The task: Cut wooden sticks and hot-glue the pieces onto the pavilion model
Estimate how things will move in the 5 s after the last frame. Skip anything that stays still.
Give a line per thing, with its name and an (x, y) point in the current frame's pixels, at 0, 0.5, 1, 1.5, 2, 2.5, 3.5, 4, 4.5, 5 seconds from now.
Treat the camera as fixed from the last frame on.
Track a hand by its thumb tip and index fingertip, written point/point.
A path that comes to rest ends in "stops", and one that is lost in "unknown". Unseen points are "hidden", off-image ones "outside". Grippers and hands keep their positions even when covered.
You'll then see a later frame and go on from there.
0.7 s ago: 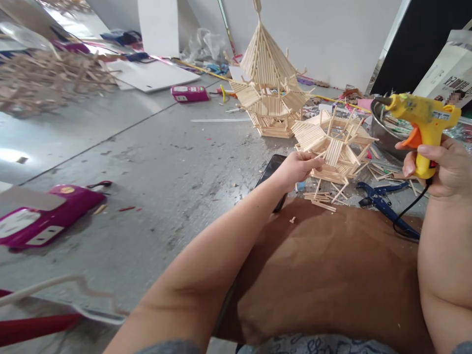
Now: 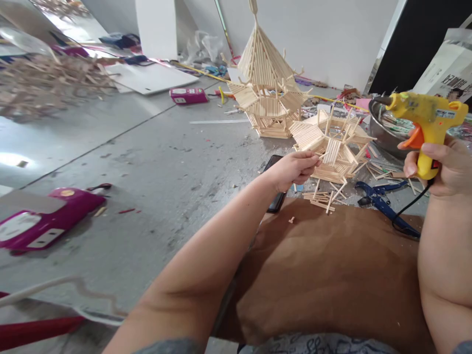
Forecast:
yellow hot glue gun: (431, 119) (430, 120) (429, 121) (425, 122) (428, 121) (432, 120) (425, 122) stops
short wooden stick: (321, 156) (321, 153) (331, 178) (341, 205) (351, 232) stops
short wooden stick: hidden hidden hidden hidden (353, 221) (320, 164) (324, 152) stops
left hand: (321, 161)/(318, 167) (319, 159)/(319, 163) (326, 203)/(319, 207) (332, 203)/(328, 208) (341, 219)/(338, 227) (323, 167)/(318, 172) (324, 155)/(320, 165) stops
right hand: (420, 148)/(413, 138) (418, 149)/(412, 141) (419, 150)/(413, 140) (414, 151)/(409, 141) (418, 150)/(413, 139) (422, 150)/(415, 138) (412, 152)/(405, 141) stops

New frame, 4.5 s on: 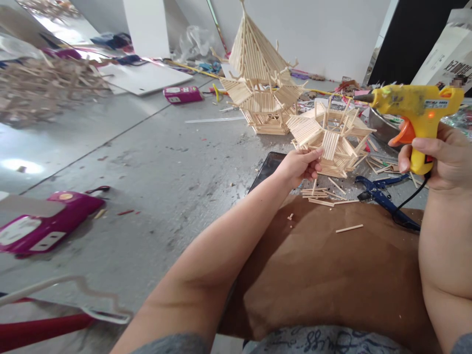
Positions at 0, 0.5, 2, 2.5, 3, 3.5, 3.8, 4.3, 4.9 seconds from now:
short wooden stick: (322, 146) (323, 145) (317, 160) (348, 220) stops
short wooden stick: hidden hidden hidden hidden hidden hidden hidden (321, 167) (318, 144)
left hand: (323, 150)/(318, 161) (323, 150)/(318, 161) (323, 167)/(312, 174) (344, 230)/(335, 229) (309, 194)/(314, 193) (308, 194)/(310, 196) (307, 194)/(309, 198) (319, 180)/(316, 179) (319, 149)/(313, 159)

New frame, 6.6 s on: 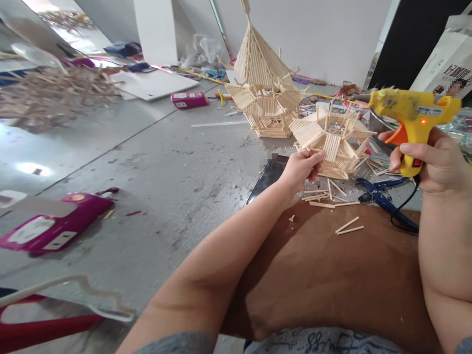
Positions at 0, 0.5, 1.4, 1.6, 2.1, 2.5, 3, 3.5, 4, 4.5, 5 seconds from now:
yellow hot glue gun: (416, 116) (391, 135) (393, 140) (392, 140) (386, 142) (389, 137) (381, 143) (360, 141) (354, 136) (352, 135) (381, 130)
short wooden stick: (324, 147) (330, 154) (331, 152) (330, 151) (329, 151) (327, 150) (323, 145) (315, 137) (316, 136) (315, 136) (323, 144)
left hand: (325, 153)/(319, 164) (324, 167)/(321, 171) (323, 166)/(323, 170) (323, 166)/(323, 170) (322, 165)/(321, 170) (322, 165)/(321, 169) (319, 159)/(317, 164) (312, 151)/(309, 157) (312, 152)/(309, 157) (312, 150)/(308, 158) (323, 156)/(317, 164)
right hand: (399, 148)/(397, 134) (391, 143)/(382, 150) (391, 144)/(388, 158) (390, 144)/(389, 159) (384, 148)/(382, 158) (387, 143)/(383, 152) (377, 149)/(376, 156) (356, 150)/(364, 161) (346, 146)/(358, 155) (344, 147)/(358, 154) (376, 138)/(378, 147)

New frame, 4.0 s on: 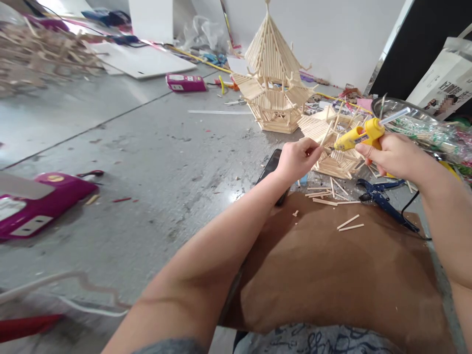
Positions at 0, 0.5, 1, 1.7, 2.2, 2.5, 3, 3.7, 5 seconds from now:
yellow hot glue gun: (363, 138) (362, 136) (389, 134) (376, 137) (375, 137) (374, 138) (370, 139) (368, 138) (365, 138)
short wooden stick: (324, 135) (324, 135) (333, 142) (335, 145) stops
left hand: (320, 150)/(316, 155) (320, 148)/(315, 156) (330, 155)/(324, 162) (332, 155)/(320, 162) (329, 154)/(318, 161) (328, 152)/(317, 160) (329, 155)/(319, 160) (331, 155)/(323, 160) (326, 155)/(327, 156)
right hand: (356, 146)/(364, 156) (354, 147)/(365, 155) (384, 141)/(383, 150) (370, 141)/(368, 149) (371, 141)/(367, 151) (369, 142)/(365, 150) (364, 145)/(363, 152) (363, 145)/(361, 149) (358, 144)/(357, 151)

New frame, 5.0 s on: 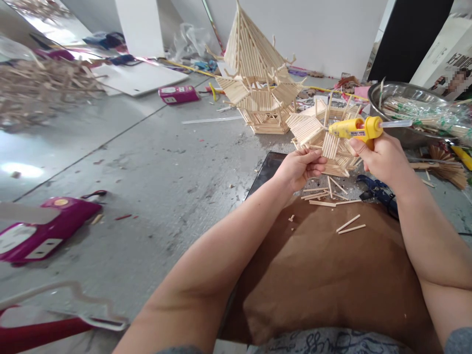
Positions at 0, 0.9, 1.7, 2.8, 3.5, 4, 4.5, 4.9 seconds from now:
yellow hot glue gun: (358, 131) (362, 130) (359, 131) hidden (413, 116) (416, 117) (413, 119) (407, 120)
short wooden stick: hidden hidden hidden hidden hidden hidden (315, 157) (319, 146)
left hand: (320, 153)/(321, 154) (324, 154)/(320, 154) (324, 154)/(321, 153) (322, 169)/(319, 172) (307, 190)/(309, 192) (306, 187)/(309, 192) (316, 168)/(312, 170) (320, 159)/(317, 161)

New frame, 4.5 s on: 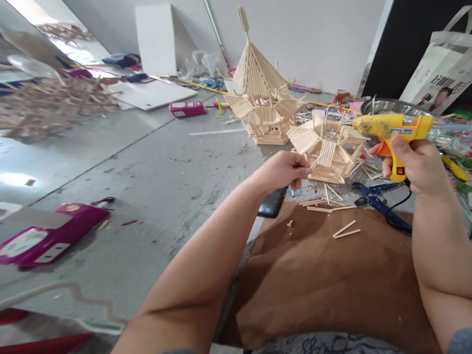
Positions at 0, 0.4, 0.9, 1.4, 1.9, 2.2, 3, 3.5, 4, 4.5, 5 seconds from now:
yellow hot glue gun: (395, 133) (390, 133) (379, 137) (379, 137) (377, 138) (377, 139) (372, 141) (368, 143) (369, 142) (369, 142) (363, 146)
short wooden stick: (312, 165) (315, 156) (317, 151) stops
left hand: (313, 176)/(309, 178) (317, 168)/(314, 170) (319, 161)/(312, 168) (318, 159)/(315, 167) (319, 159)/(316, 167) (319, 159)/(316, 167) (317, 164)/(313, 172) stops
right hand: (391, 138)/(379, 143) (386, 140)/(377, 146) (376, 145)/(372, 153) (375, 145)/(371, 153) (374, 144)/(370, 152) (372, 145)/(368, 152) (375, 141)/(368, 154) (369, 142)/(365, 158) (370, 142)/(366, 160) (369, 142)/(367, 160) (361, 147)/(362, 163)

